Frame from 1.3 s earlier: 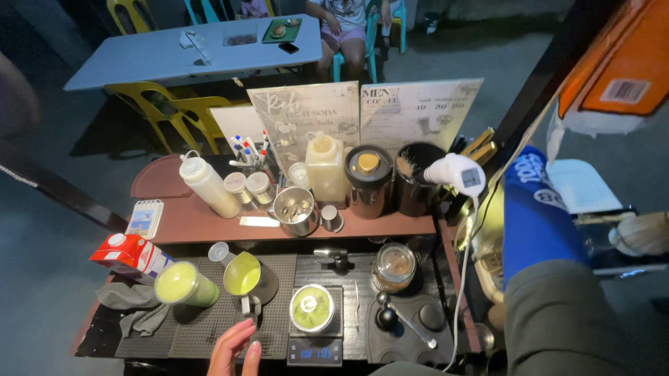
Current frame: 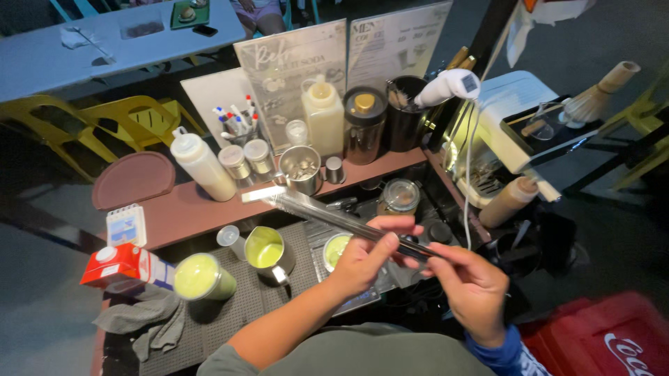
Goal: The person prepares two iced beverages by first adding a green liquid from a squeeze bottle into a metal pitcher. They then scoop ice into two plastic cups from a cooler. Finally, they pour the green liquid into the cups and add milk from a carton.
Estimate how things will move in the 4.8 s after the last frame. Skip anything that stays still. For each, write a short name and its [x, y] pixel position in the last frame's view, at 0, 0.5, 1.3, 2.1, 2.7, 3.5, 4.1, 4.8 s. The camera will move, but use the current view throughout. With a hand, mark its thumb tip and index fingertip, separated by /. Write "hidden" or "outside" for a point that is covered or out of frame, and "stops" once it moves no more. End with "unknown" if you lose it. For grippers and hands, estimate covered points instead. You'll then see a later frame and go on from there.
metal pitcher: [268, 254] [268, 254] [268, 254] [268, 254] [268, 254] [266, 250] [239, 336] [113, 354]
gray cloth: [146, 320] [146, 320] [146, 320] [146, 320] [146, 320] [152, 321] outside outside
wrapped black straw: [345, 223] [427, 140] [306, 208] [344, 205] [226, 312] [175, 335] stops
wrapped black straw: [349, 221] [409, 148] [288, 223] [362, 211] [310, 300] [284, 261] stops
wrapped black straw: [355, 221] [646, 119] hidden hidden hidden hidden hidden hidden
left hand: [395, 240]/[409, 227] [418, 197]/[425, 205] [307, 268]/[309, 262] [339, 248]/[351, 251] [244, 347]/[242, 331] [141, 314]/[136, 306] outside outside
right hand: [438, 261]/[438, 245] outside [470, 30]/[474, 28] [384, 231]/[371, 208] [307, 296]/[299, 290] [267, 271]/[263, 283] [280, 326]/[299, 336] outside

